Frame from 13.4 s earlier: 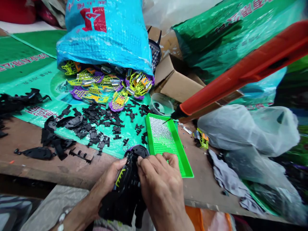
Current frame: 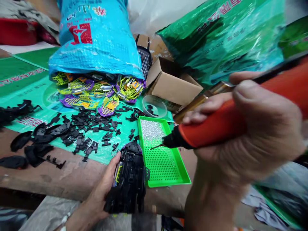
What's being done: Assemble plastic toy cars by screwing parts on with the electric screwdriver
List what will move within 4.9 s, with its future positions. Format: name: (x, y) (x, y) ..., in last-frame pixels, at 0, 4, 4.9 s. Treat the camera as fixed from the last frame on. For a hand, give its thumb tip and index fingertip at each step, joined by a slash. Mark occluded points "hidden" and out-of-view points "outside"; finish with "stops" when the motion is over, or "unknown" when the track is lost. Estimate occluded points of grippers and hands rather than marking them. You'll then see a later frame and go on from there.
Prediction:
black toy car body: (128, 180) (135, 187) (134, 188)
red electric screwdriver: (241, 114) (215, 114) (209, 116)
right hand: (227, 83)/(228, 78) (187, 102)/(190, 96) (170, 108)/(179, 100)

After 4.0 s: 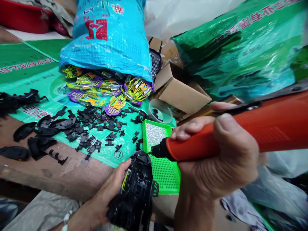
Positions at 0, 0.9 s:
right hand: (218, 116)/(218, 109) (200, 121)/(208, 113)

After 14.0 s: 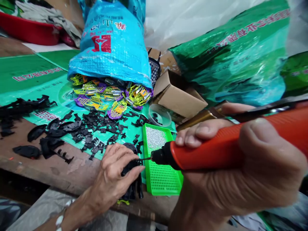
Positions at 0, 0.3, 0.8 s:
red electric screwdriver: (238, 144) (227, 145) (221, 143)
left hand: (140, 163)/(140, 159) (135, 161)/(137, 164) (137, 162)/(140, 163)
right hand: (243, 124)/(229, 109) (244, 129)/(229, 113) (225, 127)/(212, 113)

